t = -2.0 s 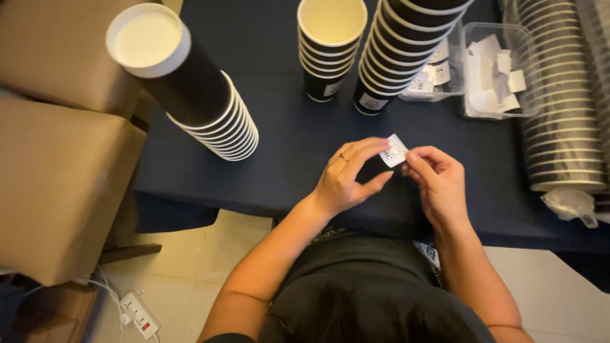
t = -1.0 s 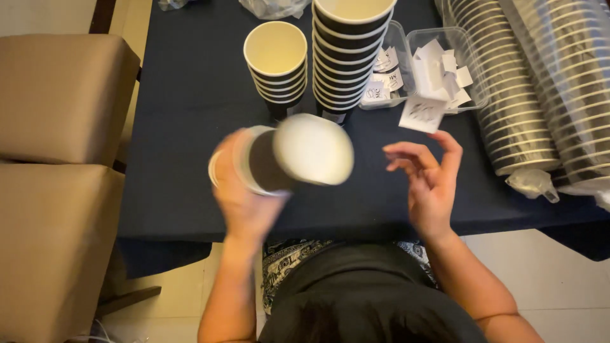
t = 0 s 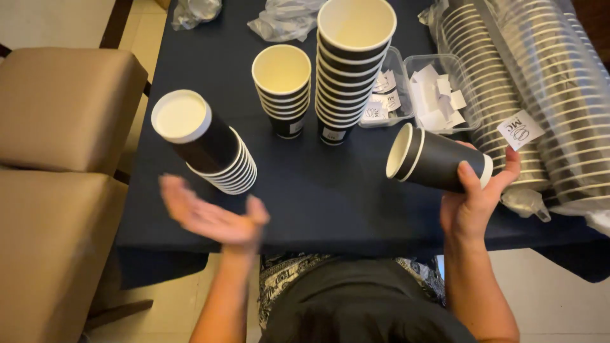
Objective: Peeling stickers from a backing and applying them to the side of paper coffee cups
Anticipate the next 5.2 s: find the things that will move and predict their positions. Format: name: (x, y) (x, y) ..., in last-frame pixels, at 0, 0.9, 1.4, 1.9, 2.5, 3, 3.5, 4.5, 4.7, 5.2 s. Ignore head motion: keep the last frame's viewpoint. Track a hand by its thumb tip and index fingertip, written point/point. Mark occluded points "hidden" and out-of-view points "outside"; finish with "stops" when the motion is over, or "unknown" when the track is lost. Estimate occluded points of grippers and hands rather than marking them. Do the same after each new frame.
black paper cup: (446, 162) (345, 197) (343, 206) (366, 209) (406, 172) (383, 187) (365, 181) (375, 186) (375, 188) (381, 192)
black paper cup: (401, 152) (325, 182) (318, 194) (340, 207) (302, 163) (305, 157) stops
white MC logo sticker: (519, 130) (381, 141) (373, 178) (424, 157) (467, 137) (456, 147) (445, 144) (402, 188) (391, 198) (388, 199)
left hand: (252, 200)/(180, 192) (342, 203)/(305, 166) (340, 212)/(294, 173) (372, 233)/(335, 192) (328, 174)/(281, 146) (390, 237)/(352, 171) (360, 193)/(361, 167) (387, 216)/(357, 164) (391, 219)/(358, 164) (388, 211)/(364, 167)
right hand: (463, 167)/(506, 149) (345, 230)/(386, 159) (347, 244)/(391, 188) (350, 233)/(408, 175) (370, 187)/(454, 153) (376, 215)/(453, 165) (458, 172)/(463, 164) (413, 185)/(423, 181) (397, 186)/(407, 189) (391, 188)/(403, 192)

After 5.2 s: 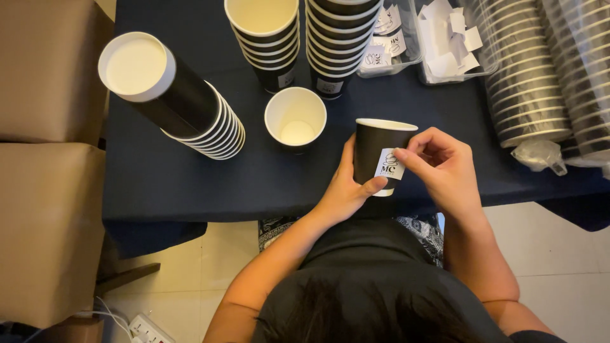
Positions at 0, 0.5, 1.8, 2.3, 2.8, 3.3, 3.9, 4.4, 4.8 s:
black paper cup: (382, 155) (382, 158) (376, 172) (310, 174) outside (261, 13) stops
white MC logo sticker: (391, 164) (388, 163) (377, 182) hidden hidden hidden hidden hidden hidden
white MC logo sticker: hidden hidden hidden hidden (373, 60) (376, 51) (371, 134) (353, 144) (352, 144)
left hand: (391, 177)/(364, 128) (381, 166)/(361, 129) (344, 179)/(350, 147) (335, 241)/(329, 183) outside (288, 37)/(178, 2) (370, 141)/(371, 130) (366, 153)/(355, 135) (366, 154)/(355, 135)
right hand: (394, 151)/(407, 155) (391, 149)/(405, 152) (382, 166)/(432, 154) (443, 107)/(467, 117) (388, 59)/(393, 52) (378, 43)/(384, 50) (388, 133)/(390, 131) (371, 155)/(370, 153) (372, 155)/(370, 155)

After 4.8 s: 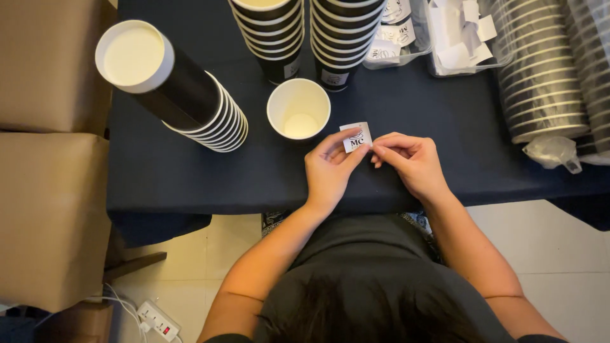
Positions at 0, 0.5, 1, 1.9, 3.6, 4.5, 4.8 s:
white MC logo sticker: (356, 137) (356, 138) (356, 138) (357, 138) (371, 148) (380, 151) (385, 150)
left hand: (370, 148)/(358, 128) (369, 148)/(358, 129) (370, 148)/(358, 129) (370, 148)/(359, 128) (354, 145)/(362, 141) (376, 167)/(376, 162) (382, 188)/(375, 163)

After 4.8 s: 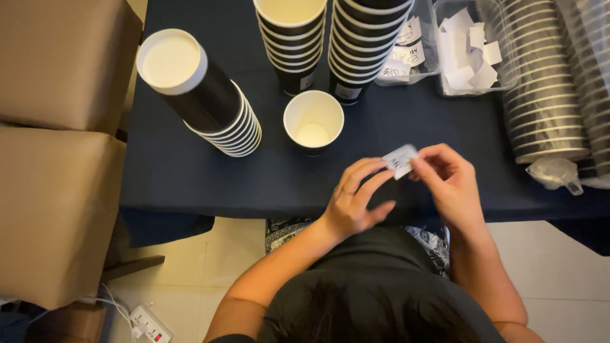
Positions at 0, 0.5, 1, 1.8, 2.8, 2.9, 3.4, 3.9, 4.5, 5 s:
black paper cup: (314, 122) (313, 125) (340, 151) (372, 158) (364, 152) (366, 153) (366, 151) (367, 153) (371, 147) (371, 154)
white MC logo sticker: (400, 161) (420, 159) (420, 160) (433, 159) (441, 113) (479, 102) (480, 109) (500, 109) (431, 104) (388, 156)
left hand: (396, 198)/(391, 173) (341, 150)/(276, 108) (361, 171)/(328, 128) (373, 162)/(361, 136) (357, 153)/(366, 137) (358, 153)/(367, 138) (358, 153)/(366, 137) (359, 152)/(366, 136) (364, 148)/(363, 128) (364, 153)/(366, 133)
right hand: (412, 160)/(414, 159) (425, 154)/(426, 153) (426, 154)/(427, 155) (448, 143)/(441, 146) (430, 144)/(462, 129) (451, 139)/(492, 124) (448, 147)/(482, 130) (446, 141)/(472, 120) (412, 139)/(447, 115) (383, 147)/(394, 145)

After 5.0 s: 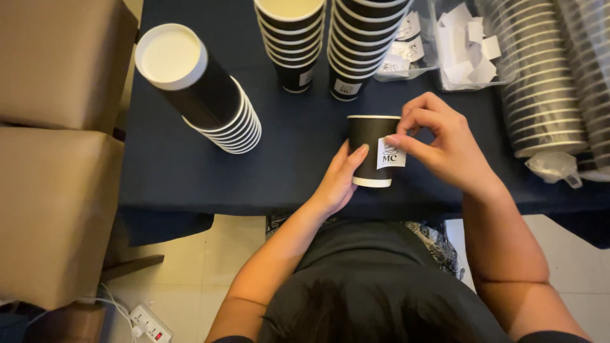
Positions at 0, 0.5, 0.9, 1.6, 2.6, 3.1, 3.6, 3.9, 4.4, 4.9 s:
black paper cup: (373, 151) (374, 149) (374, 147) (387, 158) (387, 158) (365, 107) outside stops
white MC logo sticker: (392, 152) (383, 153) (381, 149) (389, 163) (390, 173) hidden hidden hidden hidden hidden
left hand: (366, 150)/(368, 129) (371, 161)/(365, 129) (372, 158)/(367, 133) (369, 153)/(373, 141) (363, 153)/(365, 126) (341, 138)/(356, 127) (348, 141)/(354, 125) (348, 143)/(353, 125) (359, 147)/(360, 132) (365, 155)/(371, 144)
right hand: (386, 143)/(398, 141) (380, 140)/(394, 140) (378, 138)/(394, 136) (384, 148)/(424, 154) (383, 165)/(418, 113) unknown

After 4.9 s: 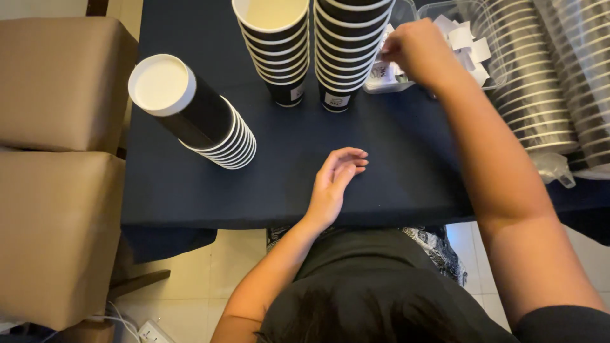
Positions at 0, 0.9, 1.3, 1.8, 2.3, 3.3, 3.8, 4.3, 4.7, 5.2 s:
white MC logo sticker: (383, 70) (357, 152) (352, 146) stops
left hand: (354, 165)/(359, 154) (350, 161)/(349, 162) (349, 158)/(348, 152) (355, 155)/(350, 147) (359, 158)/(347, 142) stops
right hand: (384, 57)/(385, 55) (356, 145)/(364, 121) (360, 151)/(361, 147) (365, 154)/(364, 151) stops

